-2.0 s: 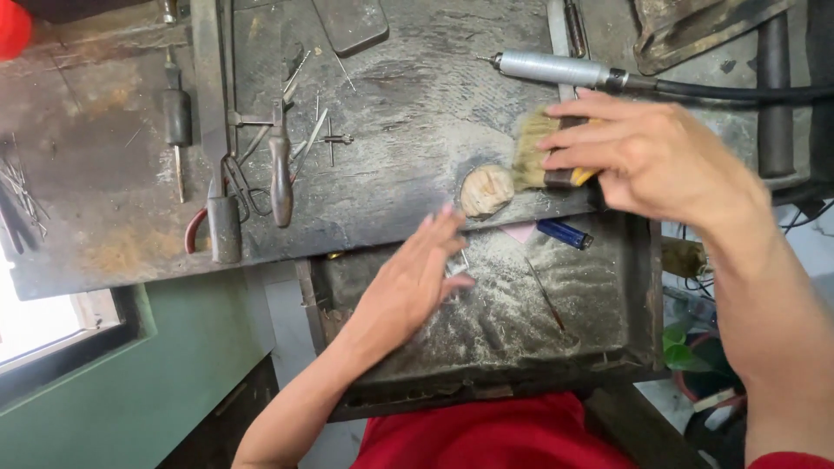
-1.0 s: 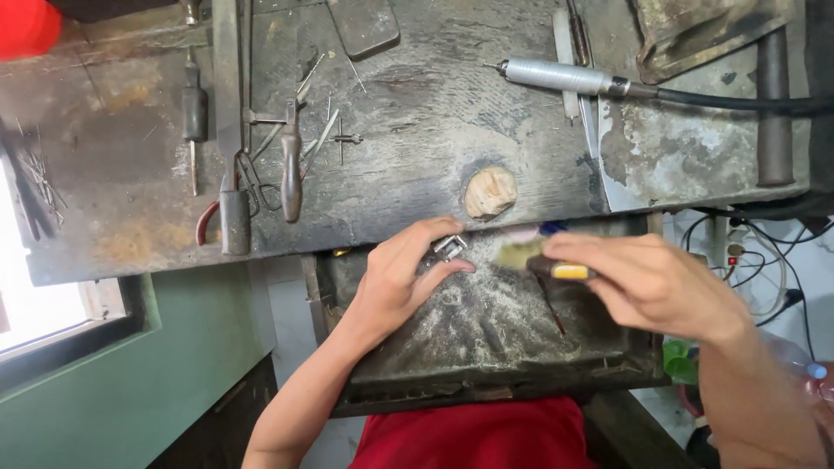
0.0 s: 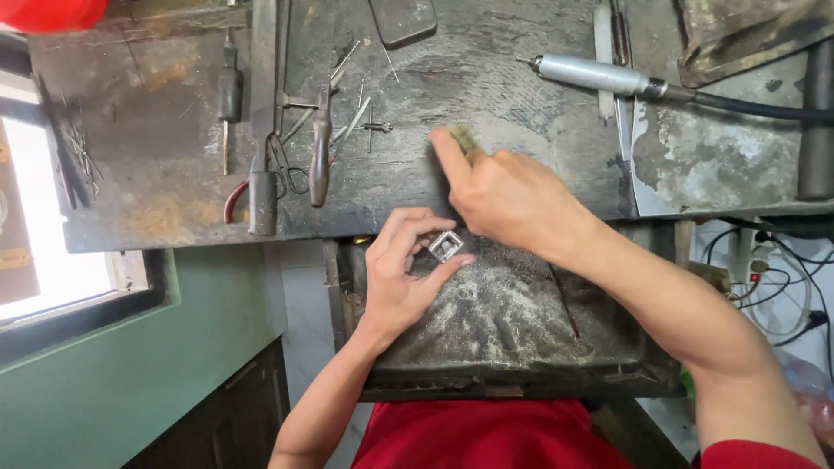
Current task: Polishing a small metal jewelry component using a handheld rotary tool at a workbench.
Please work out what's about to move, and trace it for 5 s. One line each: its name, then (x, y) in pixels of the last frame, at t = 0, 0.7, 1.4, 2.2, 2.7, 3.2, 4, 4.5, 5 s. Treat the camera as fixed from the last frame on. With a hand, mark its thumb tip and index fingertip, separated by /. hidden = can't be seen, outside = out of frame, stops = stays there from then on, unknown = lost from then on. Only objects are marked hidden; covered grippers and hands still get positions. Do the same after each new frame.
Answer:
yellow-handled paintbrush: (467, 146) (516, 228) (553, 114) stops
square silver ring: (444, 245) (430, 251) (513, 148) (509, 157) (513, 155) (530, 152) (537, 159) (522, 146) (518, 138)
left hand: (472, 256)/(450, 225) (467, 267)/(432, 238) (547, 170)/(524, 127) (531, 161)/(513, 136) (538, 167)/(519, 127) (537, 168)/(514, 133) (540, 173)/(539, 138) (527, 164)/(525, 128) (515, 150)/(510, 100)
right hand: (462, 189)/(443, 148) (529, 251)/(516, 209) (588, 133)/(591, 132) (534, 183)/(524, 177) (540, 196)/(540, 199) (575, 176)/(570, 171) (540, 170)/(543, 170) (522, 405)/(495, 384) (597, 78)/(626, 1)

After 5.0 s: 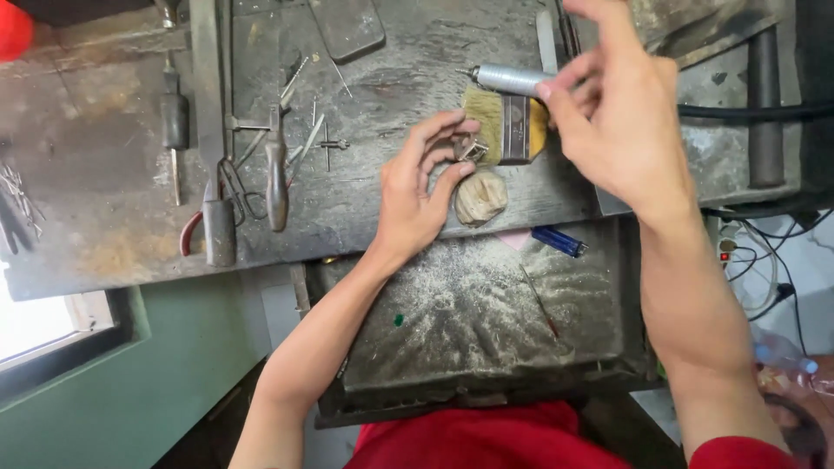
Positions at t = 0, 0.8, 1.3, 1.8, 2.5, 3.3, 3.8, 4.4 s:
yellow-handled paintbrush: (504, 126) (504, 126) (504, 126) (504, 126) (504, 126) (504, 126) (500, 130) (421, 62)
square silver ring: (470, 151) (432, 150) stops
silver rotary tool handpiece: (528, 83) (657, 147) (632, 185) (620, 196) (613, 200) (654, 106) (677, 134) (699, 159)
left hand: (470, 162)/(460, 113) (356, 144)/(346, 102) (348, 149)/(349, 125) (223, 98)/(221, 74) (330, 120)/(327, 87) (461, 102)/(464, 66) (459, 101)/(468, 106) (374, 95)/(381, 79)
right hand: (542, 87)/(561, 11) (642, 139)/(718, 133) (613, 182)/(663, 154) (607, 191)/(643, 181) (605, 195)/(639, 180) (630, 90)/(695, 89) (652, 113)/(715, 119) (676, 136)/(735, 140)

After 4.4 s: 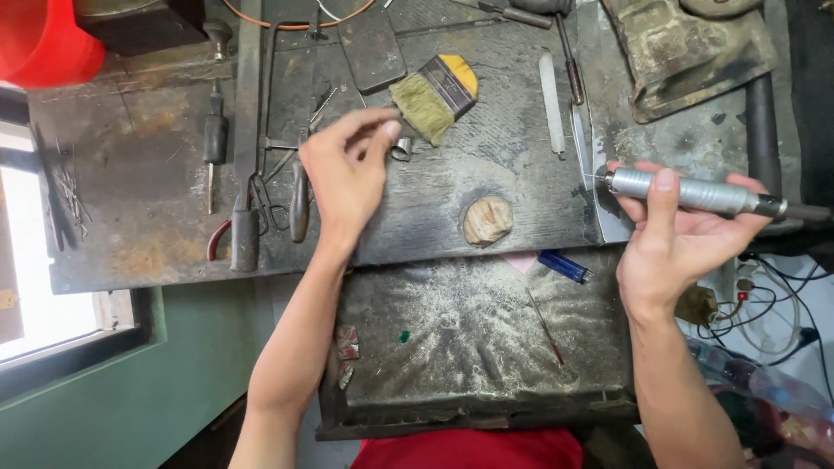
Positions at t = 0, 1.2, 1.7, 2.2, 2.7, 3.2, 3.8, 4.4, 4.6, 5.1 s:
yellow-handled paintbrush: (435, 98) (418, 49) (369, 48) stops
square silver ring: (403, 149) (403, 149) (403, 149) (403, 149) (403, 149) (421, 151) (444, 153) (498, 190) (492, 193) (471, 179)
silver rotary tool handpiece: (687, 193) (685, 211) (678, 216) (671, 222) (665, 224) (648, 148) (668, 145) (645, 183) (657, 192) (627, 182)
left hand: (392, 125)/(399, 111) (423, 66)/(394, 24) (423, 30)/(449, 6) (463, 45)/(451, 48) (477, 316)/(504, 310) (470, 140)/(469, 97) (455, 171)/(448, 166) (493, 201)/(495, 165) (489, 204)/(499, 180) (489, 202)/(489, 164)
right hand: (670, 172)/(725, 178) (667, 193)/(720, 198) (661, 198)/(712, 202) (654, 207)/(706, 207) (648, 209)/(700, 209) (626, 135)/(683, 134) (659, 124)/(712, 125) (653, 167)/(692, 163) (672, 172)/(708, 166) (660, 142)/(640, 162)

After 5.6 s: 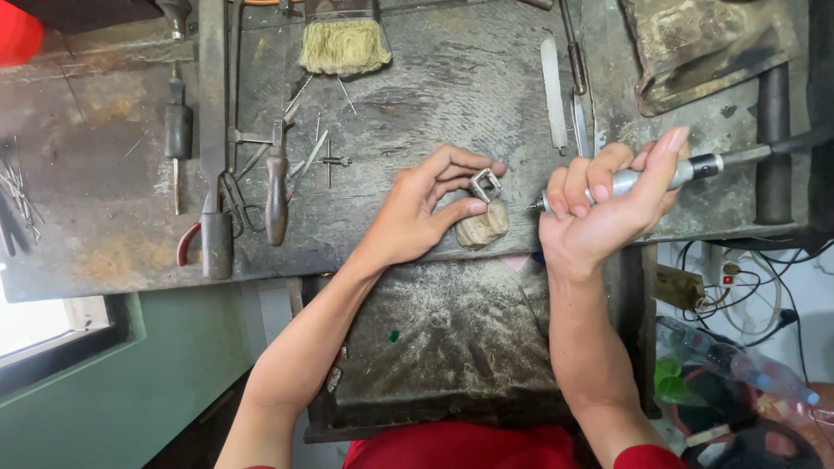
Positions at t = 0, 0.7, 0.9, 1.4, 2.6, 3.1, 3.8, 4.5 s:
silver rotary tool handpiece: (625, 184) (602, 195) (597, 195) (594, 196) (593, 204) (594, 202) (593, 198) (715, 182)
left hand: (487, 206)/(488, 168) (489, 198)/(479, 189) (489, 197)/(486, 187) (488, 198)/(487, 185) (488, 198)/(485, 186) (488, 198)/(482, 185) (489, 199)/(484, 185) (485, 198)/(497, 178)
right hand: (682, 141)/(629, 175) (637, 151)/(600, 188) (621, 148)/(601, 186) (616, 151)/(600, 185) (627, 164)/(600, 190) (624, 162)/(600, 189) (607, 155)/(600, 178) (742, 174)/(727, 146)

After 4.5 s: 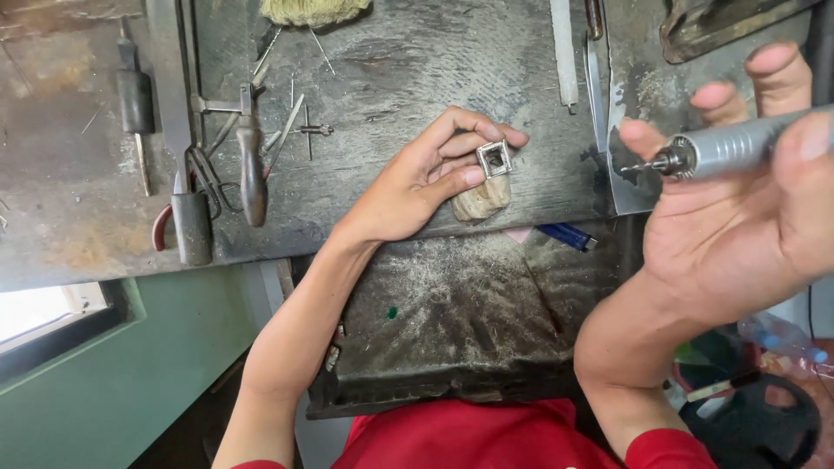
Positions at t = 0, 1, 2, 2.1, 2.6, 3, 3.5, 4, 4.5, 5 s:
silver rotary tool handpiece: (762, 143) (667, 92) (602, 167) (602, 165) (600, 170) (599, 169) (599, 170) (598, 165) (590, 171) (591, 163)
left hand: (484, 169)/(497, 145) (491, 168)/(508, 139) (486, 169)/(487, 154) (486, 169)/(487, 154) (488, 168)/(487, 156) (489, 168)/(487, 154) (489, 168)/(485, 156) (490, 168)/(481, 157) stops
right hand: (800, 133)/(780, 97) (616, 93)/(684, 55) (550, 177)/(613, 146) (551, 178)/(613, 144) (549, 181)/(611, 151) (544, 179)/(609, 148) (543, 182)/(611, 155) (538, 175)/(609, 140) (529, 178)/(592, 153) (527, 173)/(588, 140)

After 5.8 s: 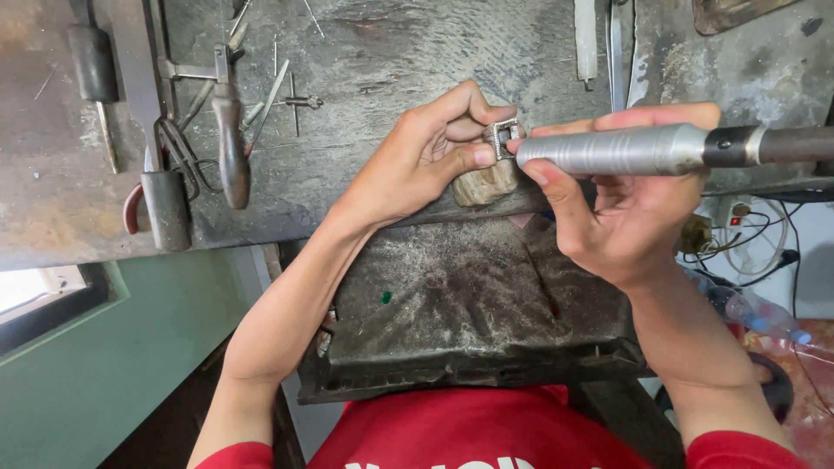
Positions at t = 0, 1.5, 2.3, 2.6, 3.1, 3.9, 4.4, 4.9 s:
silver rotary tool handpiece: (612, 151) (624, 164) (620, 159) (614, 160) (607, 162) (613, 162) (633, 161) (668, 168)
left hand: (498, 154)/(479, 139) (496, 151)/(487, 138) (496, 151)/(484, 139) (496, 154)/(481, 139) (500, 152)/(479, 138) (502, 148)/(482, 136) (497, 153)/(484, 140) (496, 155)/(499, 125)
right hand: (536, 160)/(603, 124) (563, 168)/(625, 139) (562, 162)/(622, 136) (550, 159)/(610, 133) (533, 167)/(576, 139) (532, 165)/(571, 137) (549, 164)/(593, 134) (576, 163)/(623, 134)

